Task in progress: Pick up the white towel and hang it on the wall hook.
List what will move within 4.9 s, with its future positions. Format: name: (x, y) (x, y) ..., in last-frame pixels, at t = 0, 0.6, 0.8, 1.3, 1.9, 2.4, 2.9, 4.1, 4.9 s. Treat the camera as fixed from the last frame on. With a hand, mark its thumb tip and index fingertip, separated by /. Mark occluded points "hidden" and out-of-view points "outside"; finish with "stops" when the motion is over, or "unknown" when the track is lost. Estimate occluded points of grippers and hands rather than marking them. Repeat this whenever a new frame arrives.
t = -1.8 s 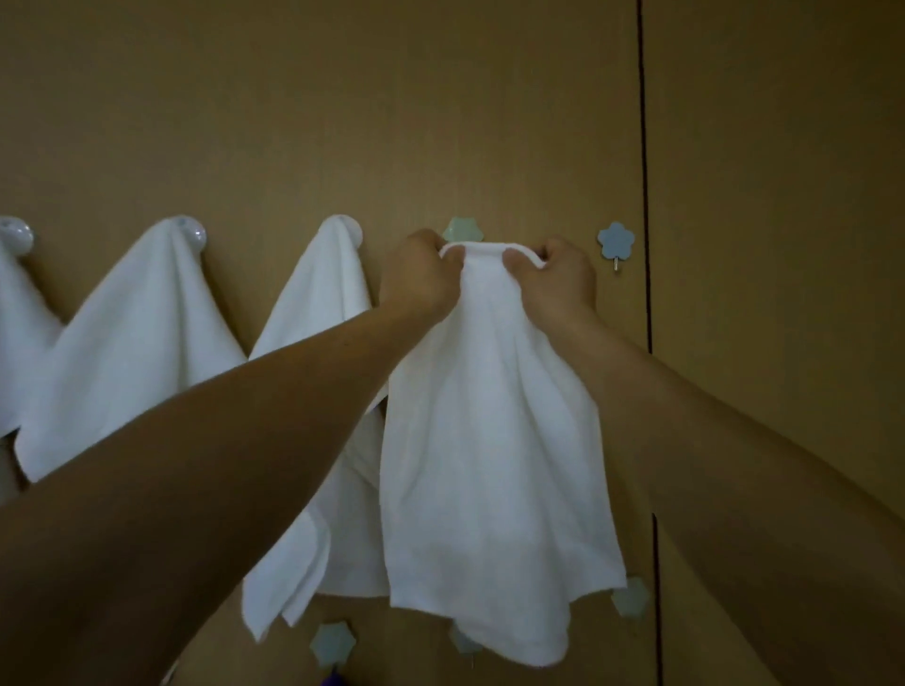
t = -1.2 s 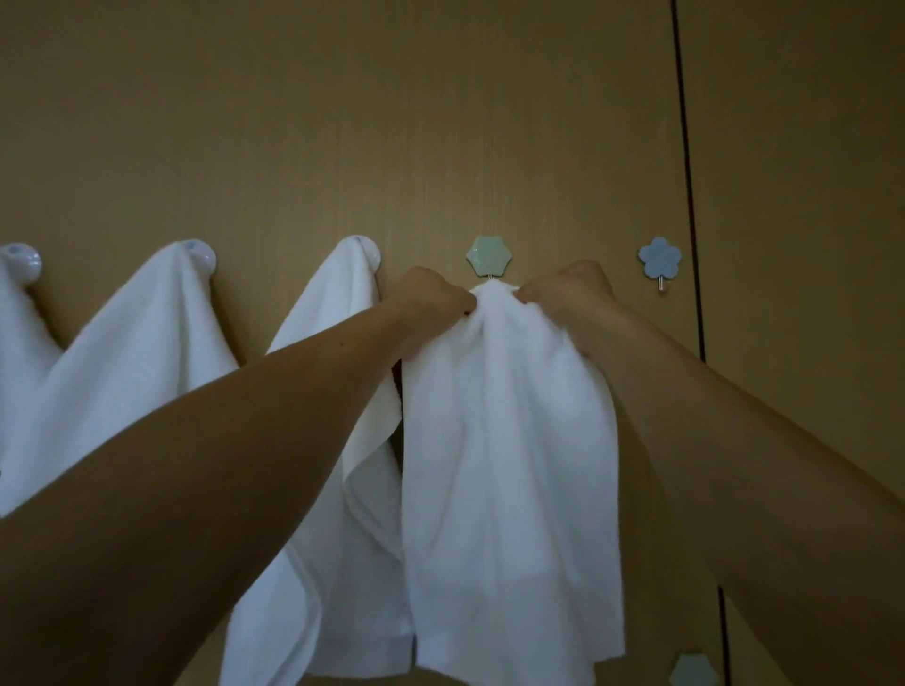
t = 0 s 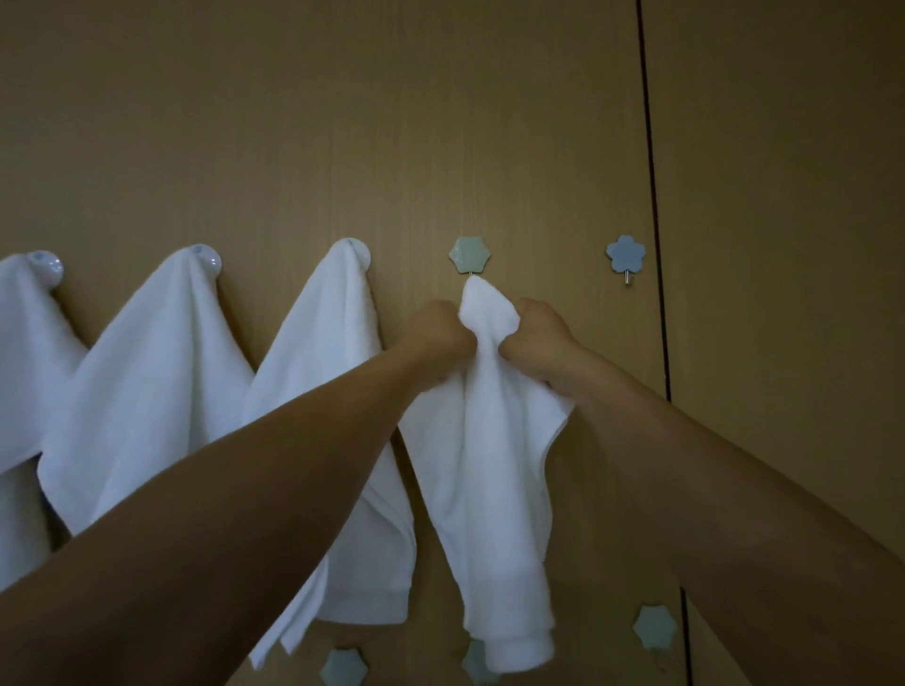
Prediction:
white towel: (488, 467) (508, 474) (494, 470) (407, 474) stops
left hand: (463, 333)/(468, 336) (480, 383)/(460, 328) (490, 413)/(466, 359) outside/(566, 594) unknown
right hand: (501, 336)/(496, 324) (494, 393)/(508, 379) (521, 425)/(519, 416) outside unknown

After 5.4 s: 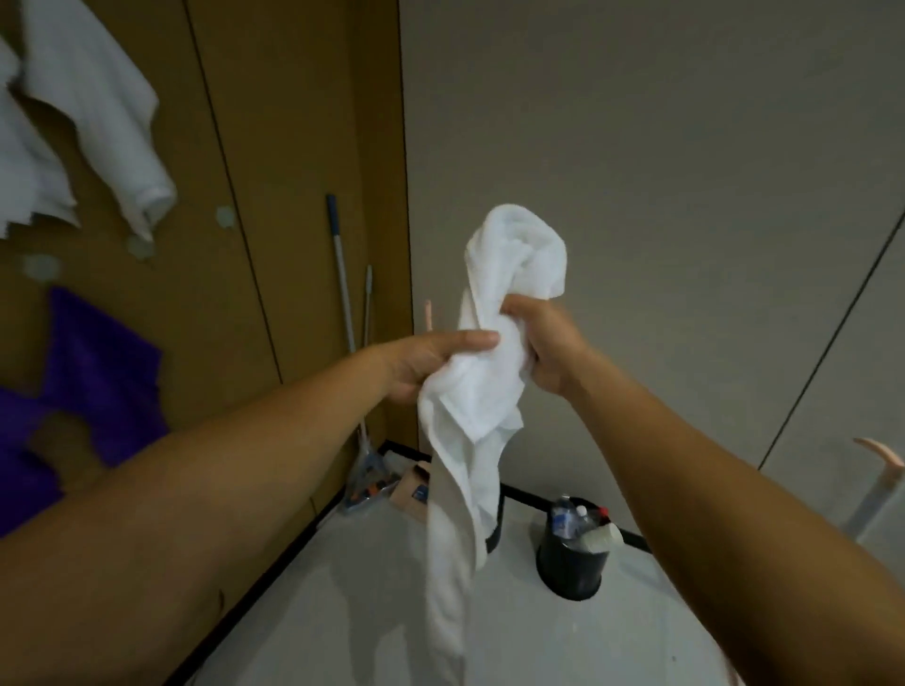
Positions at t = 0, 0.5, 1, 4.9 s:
white towel: (478, 403) (349, 413) (267, 390) (305, 257)
left hand: (506, 351)/(512, 360) (321, 308)/(357, 308) (203, 353)/(219, 348) (206, 183)/(232, 177)
right hand: (492, 311)/(487, 304) (394, 279)/(379, 338) (383, 273)/(381, 286) (351, 189)/(348, 182)

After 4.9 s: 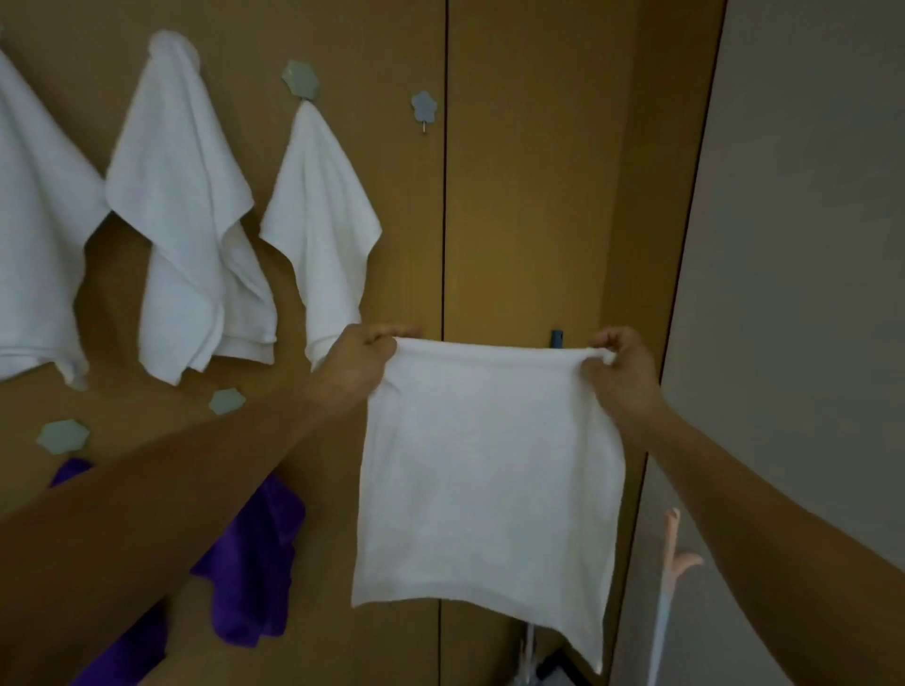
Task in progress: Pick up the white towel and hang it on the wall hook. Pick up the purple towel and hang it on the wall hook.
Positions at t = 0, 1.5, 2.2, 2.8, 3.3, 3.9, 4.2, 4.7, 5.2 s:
white towel: (488, 478) (436, 243) (434, 249) (442, 260) (437, 259) (435, 246) stops
left hand: (387, 338)/(420, 334) (402, 101)/(391, 115) (422, 158)/(391, 147) (431, 168)/(424, 161) (420, 207)/(405, 199) (439, 322)/(429, 287) (464, 423)/(460, 385) outside unknown
right hand: (592, 360)/(591, 349) (442, 109)/(447, 111) (447, 146)/(440, 146) (436, 181)/(433, 174) (446, 211)/(449, 198) (477, 318)/(497, 303) (515, 448)/(537, 423) outside unknown

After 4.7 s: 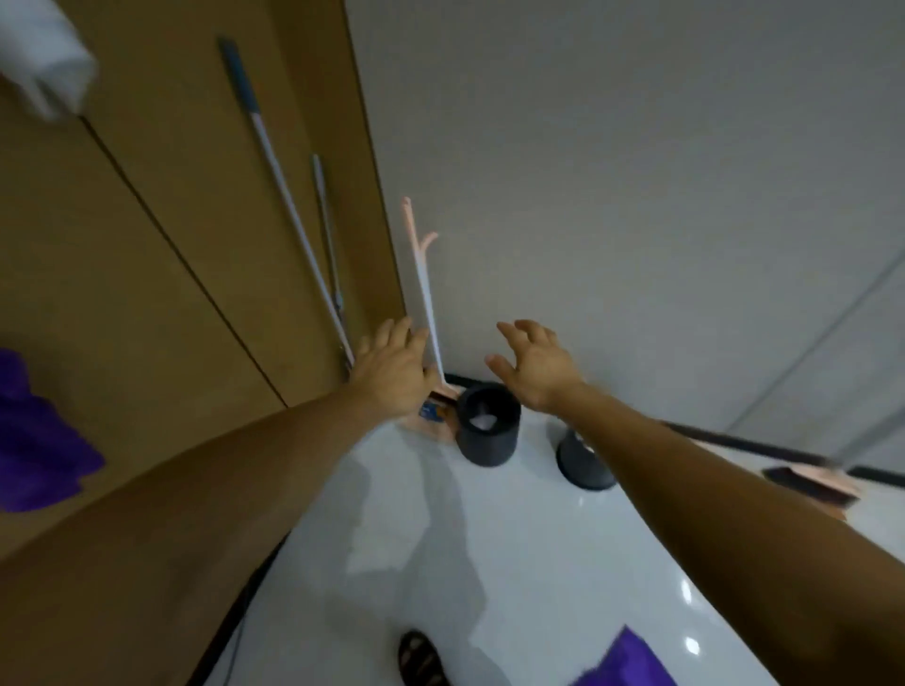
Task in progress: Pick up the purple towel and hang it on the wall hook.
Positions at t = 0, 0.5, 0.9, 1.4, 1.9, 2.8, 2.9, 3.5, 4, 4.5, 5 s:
purple towel: (626, 663) (626, 663) (626, 663) (626, 663) outside (754, 674) (732, 628) (671, 441) (650, 353) (688, 405) (745, 454)
left hand: (436, 362)/(423, 323) (634, 595)/(629, 547) outside outside outside (759, 634)/(736, 620) (757, 580)/(722, 565) (543, 347)/(523, 342) (450, 187)/(454, 191) (454, 289)/(438, 286) (736, 245)/(721, 252)
right hand: (492, 354)/(504, 320) (722, 665)/(738, 640) outside outside outside (835, 644)/(817, 622) (827, 602)/(812, 584) (849, 387)/(862, 379) outside (813, 147)/(819, 148) (753, 309)/(740, 257)

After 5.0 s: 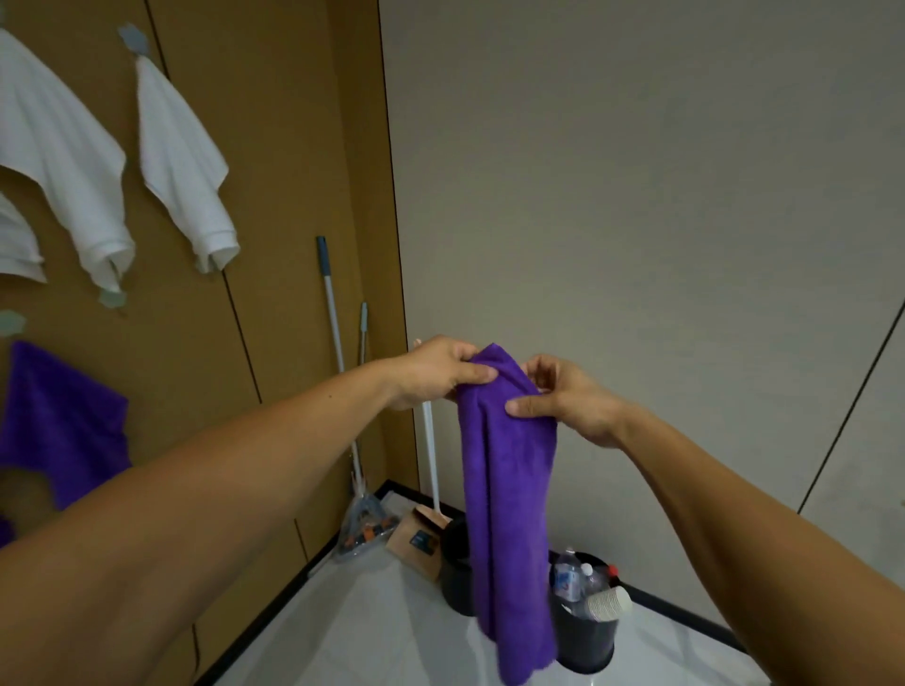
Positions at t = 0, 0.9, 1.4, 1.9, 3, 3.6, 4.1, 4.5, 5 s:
purple towel: (506, 502) (298, 460) (178, 447) (155, 409) (155, 373) (157, 372) (158, 380) stops
left hand: (497, 373)/(500, 378) (196, 349)/(208, 356) (145, 369)/(139, 378) (108, 332)/(110, 344) (126, 334)/(128, 341) (141, 339)/(121, 322) (135, 363)/(129, 366) (155, 363)/(130, 332) (300, 436)/(307, 407)
right hand: (505, 408)/(509, 382) (380, 360)/(378, 365) (170, 339)/(202, 343) (133, 320)/(145, 329) (131, 315)/(148, 313) (141, 345)/(131, 325) (160, 360)/(158, 358) (200, 376)/(213, 351) (328, 452)/(352, 424)

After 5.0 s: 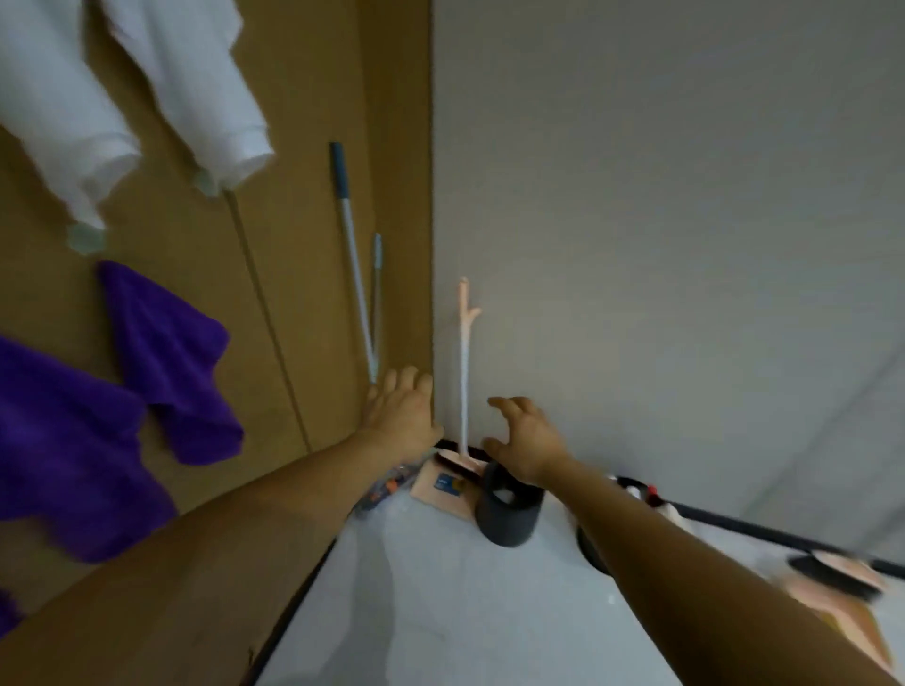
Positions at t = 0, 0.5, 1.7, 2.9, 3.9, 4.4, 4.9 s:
purple towel: hidden outside outside outside outside (884, 520) (823, 407)
left hand: (439, 421)/(428, 380) outside outside outside outside outside (849, 302)/(883, 299)
right hand: (483, 438)/(493, 398) outside outside outside outside outside (862, 380)/(840, 418)

